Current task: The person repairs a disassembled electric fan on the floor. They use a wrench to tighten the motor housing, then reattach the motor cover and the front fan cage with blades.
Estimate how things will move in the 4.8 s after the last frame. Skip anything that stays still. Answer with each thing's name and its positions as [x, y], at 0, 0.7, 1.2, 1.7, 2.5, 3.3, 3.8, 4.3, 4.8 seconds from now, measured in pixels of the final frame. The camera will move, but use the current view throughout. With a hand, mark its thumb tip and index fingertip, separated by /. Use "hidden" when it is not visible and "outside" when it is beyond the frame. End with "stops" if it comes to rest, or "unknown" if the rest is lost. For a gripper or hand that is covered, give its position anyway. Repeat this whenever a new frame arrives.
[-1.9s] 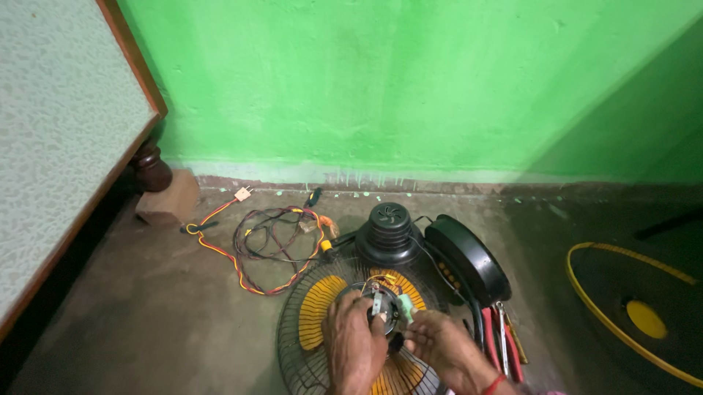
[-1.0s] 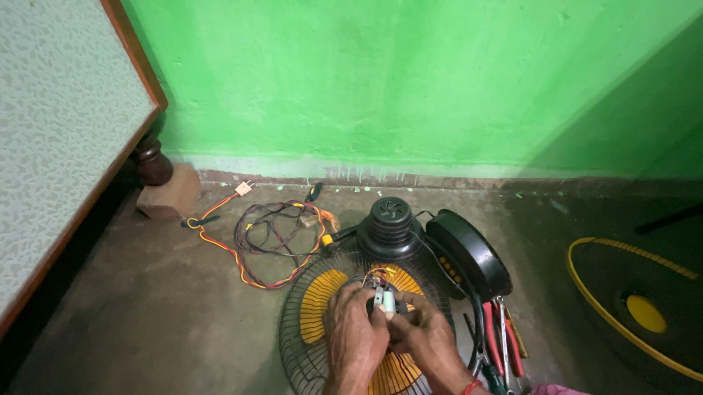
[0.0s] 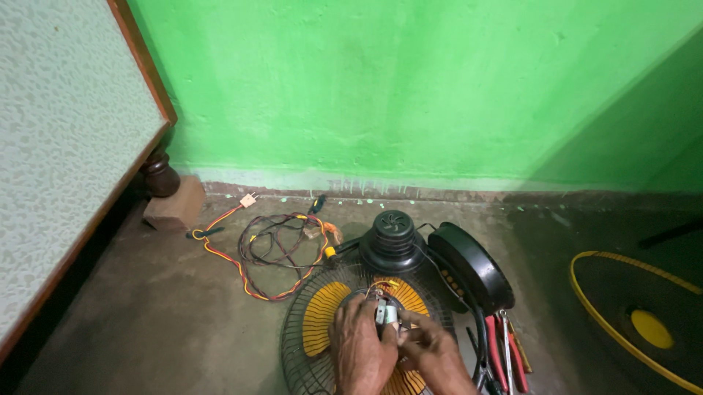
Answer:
black ribbed motor cover: [392, 240] [383, 241] [384, 243] [398, 262] [374, 323] [375, 319] [393, 320] [390, 316] [389, 314]
thin black motor cable: [429, 260] hidden hidden hidden hidden hidden [449, 345] [501, 312] [501, 312]
left hand: [392, 326]/[372, 299] [396, 331]/[374, 289] [402, 340]/[400, 320] [406, 339]/[345, 298] [380, 370]/[323, 325] [392, 352]/[348, 289] [407, 344]/[363, 280] [407, 338]/[365, 277] [403, 338]/[363, 276]
right hand: [400, 340]/[402, 318] [379, 245]/[395, 204] [381, 249]/[395, 207] [413, 261]/[412, 216] [384, 333]/[381, 269] [375, 346]/[377, 277] [447, 324]/[452, 305] [413, 365]/[403, 343] [417, 364]/[403, 343]

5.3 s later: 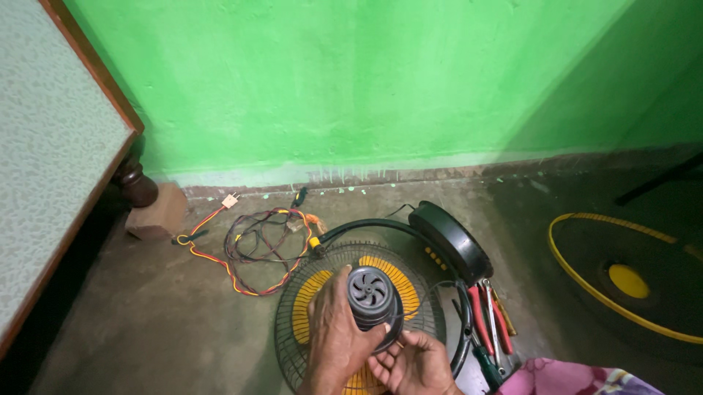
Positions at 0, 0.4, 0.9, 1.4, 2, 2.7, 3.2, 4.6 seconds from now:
left hand: [384, 325]/[345, 261] [386, 326]/[348, 262] [386, 329]/[352, 265] [387, 327]/[350, 259] [386, 324]/[351, 258] [386, 325]/[347, 263] [375, 324]/[349, 262] [335, 316]/[335, 285]
right hand: [405, 330]/[384, 329] [410, 325]/[377, 326] [399, 320]/[377, 328] [399, 317]/[387, 325] [397, 316]/[385, 331] [389, 319]/[410, 278] [374, 322]/[386, 265] [353, 311]/[374, 250]

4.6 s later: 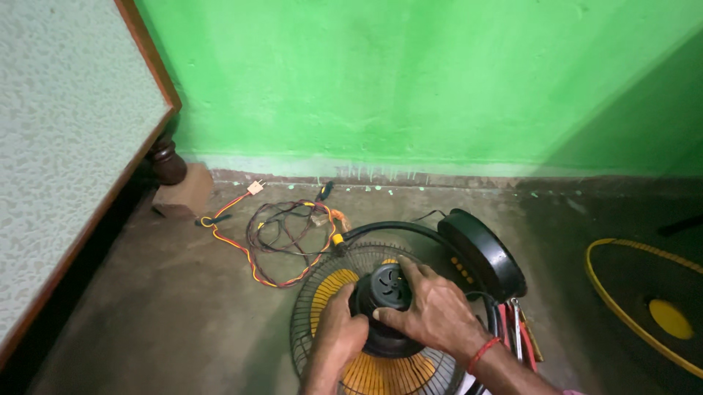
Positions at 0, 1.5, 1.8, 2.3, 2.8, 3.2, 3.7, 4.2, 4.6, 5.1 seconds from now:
black ribbed motor cover: [388, 304] [412, 287] [422, 278] [422, 275] [387, 284] [377, 277] [381, 279] [376, 278] [381, 278] [384, 272]
pale cylindrical capacitor: hidden [397, 325] [397, 325] [399, 314] [401, 325] [403, 338] stops
thin black motor cable: [477, 293] hidden hidden hidden hidden [431, 302] [438, 305] [431, 298] [428, 297] [450, 297]
left hand: [358, 317]/[359, 286] [357, 295]/[358, 285] [377, 302]/[363, 283] [410, 329]/[375, 276] [362, 277]/[369, 265] [341, 276]/[352, 263] [343, 275]/[356, 263] [340, 273]/[349, 264] [343, 273]/[356, 262] [345, 268]/[362, 257]
right hand: [380, 315]/[405, 255] [437, 270]/[422, 268] [451, 261]/[434, 266] [449, 260]/[432, 259] [404, 288]/[428, 243] [441, 315]/[445, 313] [451, 319]/[448, 307] [449, 311]/[448, 309] [434, 304]/[432, 295] [432, 331]/[439, 298]

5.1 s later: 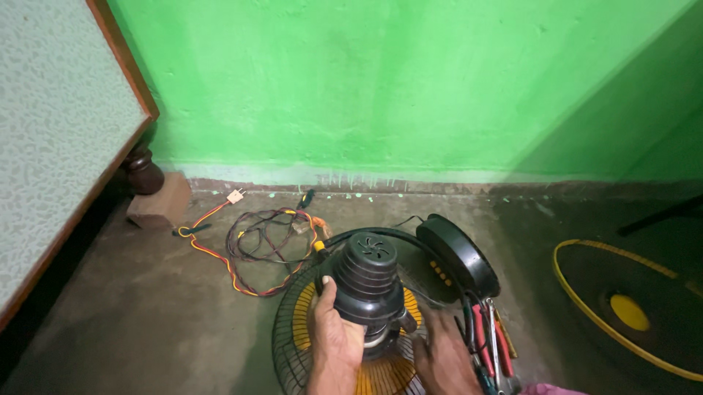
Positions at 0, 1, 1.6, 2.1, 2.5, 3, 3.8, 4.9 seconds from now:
black ribbed motor cover: [365, 278] [364, 282] [365, 292] [367, 296] [364, 296] [371, 282] [374, 294] [374, 299]
thin black motor cable: [431, 298] [431, 298] [404, 303] [412, 317] [397, 309] [397, 291] [393, 313] [395, 330]
left hand: [327, 275]/[343, 264] [323, 284]/[339, 272] [331, 286]/[339, 279] [332, 290]/[336, 279] [329, 291]/[335, 281] [409, 361]/[348, 278] [374, 337]/[369, 276] [393, 330]/[395, 292]
right hand: [412, 333]/[418, 301] [389, 329]/[391, 321] [406, 300]/[414, 288] [419, 325]/[424, 321] [398, 313]/[399, 305] [405, 291]/[399, 295] [400, 316]/[395, 316] [399, 335]/[394, 319]

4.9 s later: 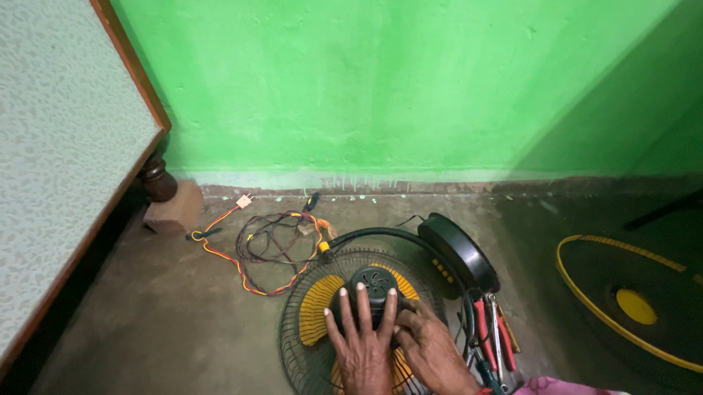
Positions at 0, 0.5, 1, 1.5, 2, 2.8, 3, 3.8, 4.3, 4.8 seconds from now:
thin black motor cable: [395, 327] [394, 329] [393, 336] [392, 337] [387, 326] [384, 332] [383, 332] [383, 332] [382, 333] [386, 381]
left hand: [392, 326]/[392, 290] [388, 334]/[346, 274] [383, 340]/[354, 270] [385, 336]/[352, 271] [386, 327]/[351, 273] [374, 332]/[362, 265] [376, 334]/[360, 267] [388, 321]/[356, 266] [385, 323]/[357, 265] [374, 346]/[339, 274]
right hand: [399, 331]/[394, 316] [397, 336]/[395, 327] [400, 339]/[398, 334] [398, 344]/[394, 336] [392, 330]/[395, 323] [390, 340]/[389, 332] [391, 338]/[390, 334] [388, 339]/[390, 332] [386, 339]/[389, 331] [383, 348]/[401, 290]

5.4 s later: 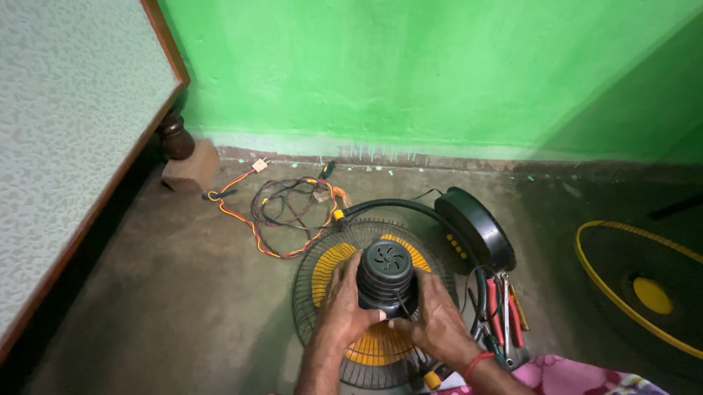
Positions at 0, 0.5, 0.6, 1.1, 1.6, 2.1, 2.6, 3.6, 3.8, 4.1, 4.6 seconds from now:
right hand: [394, 324]/[413, 267] [381, 296]/[381, 230] [381, 298]/[384, 235] [371, 294]/[395, 240] [369, 293]/[400, 250] [381, 299]/[387, 235] [381, 299]/[388, 233] [380, 301]/[395, 238] [382, 300]/[396, 240] [395, 303]/[396, 242] [391, 304]/[398, 248]

